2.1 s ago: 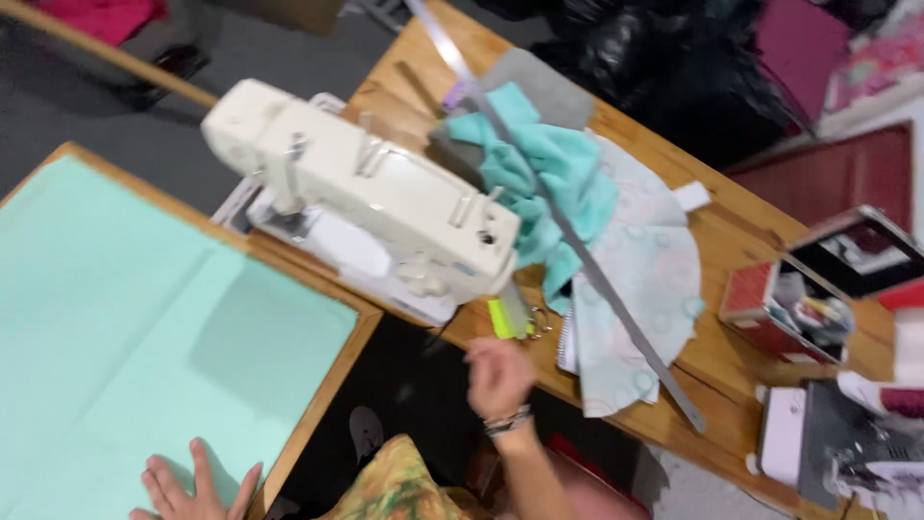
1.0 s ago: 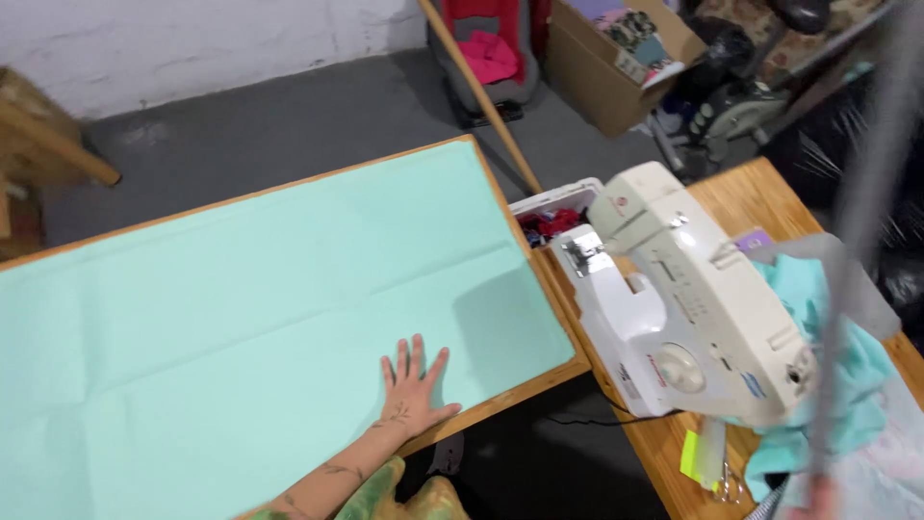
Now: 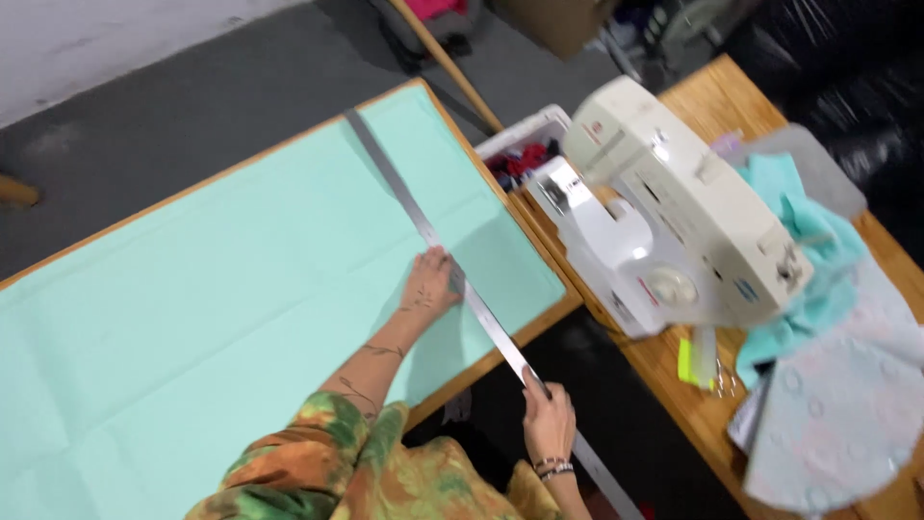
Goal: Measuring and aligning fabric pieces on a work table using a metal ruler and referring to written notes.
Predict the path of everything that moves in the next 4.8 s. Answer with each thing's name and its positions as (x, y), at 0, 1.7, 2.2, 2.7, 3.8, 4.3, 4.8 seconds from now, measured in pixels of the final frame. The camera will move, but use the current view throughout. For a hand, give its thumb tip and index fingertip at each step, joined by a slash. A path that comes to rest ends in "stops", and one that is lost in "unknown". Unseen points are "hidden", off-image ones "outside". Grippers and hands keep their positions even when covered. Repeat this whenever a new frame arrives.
long metal ruler: (484, 315) hidden hidden hidden (428, 283) (419, 260) (427, 289)
large mint green fabric sheet: (231, 325) (304, 226) (309, 253) (317, 252) (435, 262) stops
left hand: (460, 302)/(448, 260) (352, 136)/(351, 134) (367, 146)/(355, 135) (339, 133)/(325, 118) (392, 367)/(354, 315) (387, 372)/(350, 317) unknown

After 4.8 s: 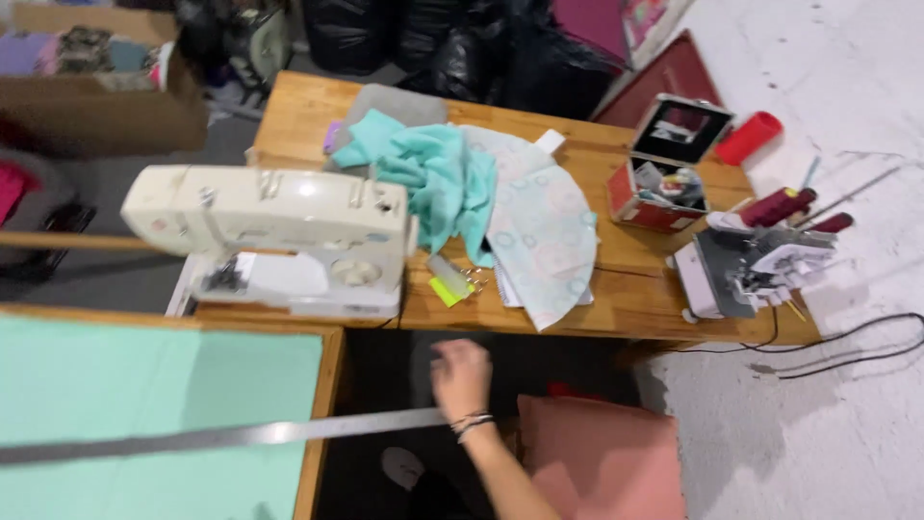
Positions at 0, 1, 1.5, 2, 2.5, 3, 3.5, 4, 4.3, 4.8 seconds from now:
long metal ruler: (188, 439) (188, 439) (188, 439) (188, 439) (188, 439) (123, 445) (210, 322) (541, 123) (588, 146) (557, 172)
spiral notebook: (511, 289) (530, 281) (534, 298) (532, 323) (405, 412) outside outside (510, 310) (546, 259) (529, 260)
pencil: hidden (511, 261) (501, 260) (502, 282) (473, 287) hidden hidden hidden hidden hidden
rounded patterned fabric piece: (541, 231) (548, 193) (538, 213) stops
right hand: (431, 369)/(428, 352) (591, 217)/(594, 214) (516, 274)/(512, 263) (509, 293)/(505, 281) (474, 304)/(472, 309) (328, 455)/(319, 424) (415, 379)/(409, 349) (598, 286)/(610, 259) (630, 271)/(643, 258) (606, 290)/(614, 278)

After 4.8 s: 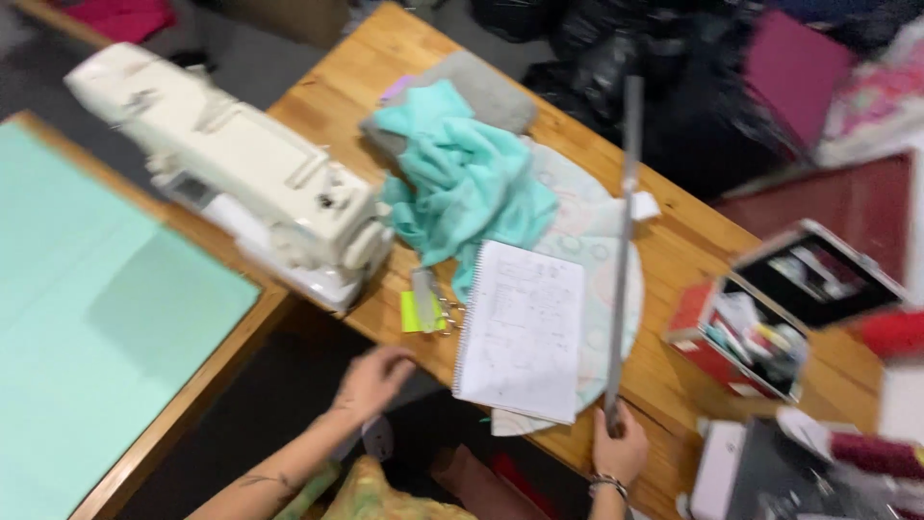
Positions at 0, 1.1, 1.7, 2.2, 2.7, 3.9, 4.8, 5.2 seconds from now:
large mint green fabric sheet: (94, 303) outside outside hidden outside outside outside outside
left hand: (409, 366)/(411, 348) outside outside outside outside outside outside outside
right hand: (601, 413)/(620, 403) (154, 282)/(175, 263) unknown

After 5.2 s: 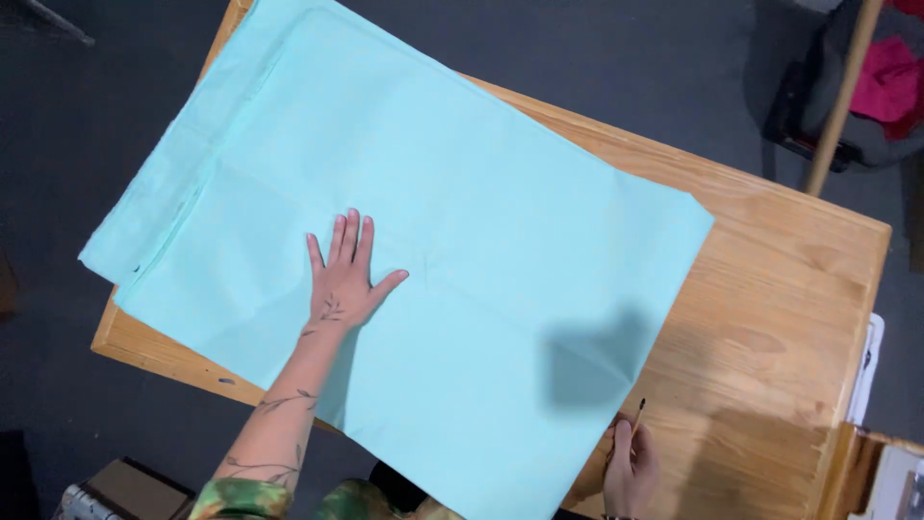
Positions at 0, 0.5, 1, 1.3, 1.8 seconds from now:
large mint green fabric sheet: (404, 260) (404, 260) (404, 260) (401, 267) (404, 211)
pencil: (635, 425) (683, 395) (686, 425) stops
left hand: (403, 273)/(368, 218) (421, 471)/(411, 362) (438, 483)/(469, 438) (428, 481)/(458, 444) (224, 402)/(241, 362)
right hand: (624, 422)/(610, 421) (658, 403)/(657, 398) (628, 397)/(648, 381) (612, 386)/(617, 380) (621, 349)/(621, 231)

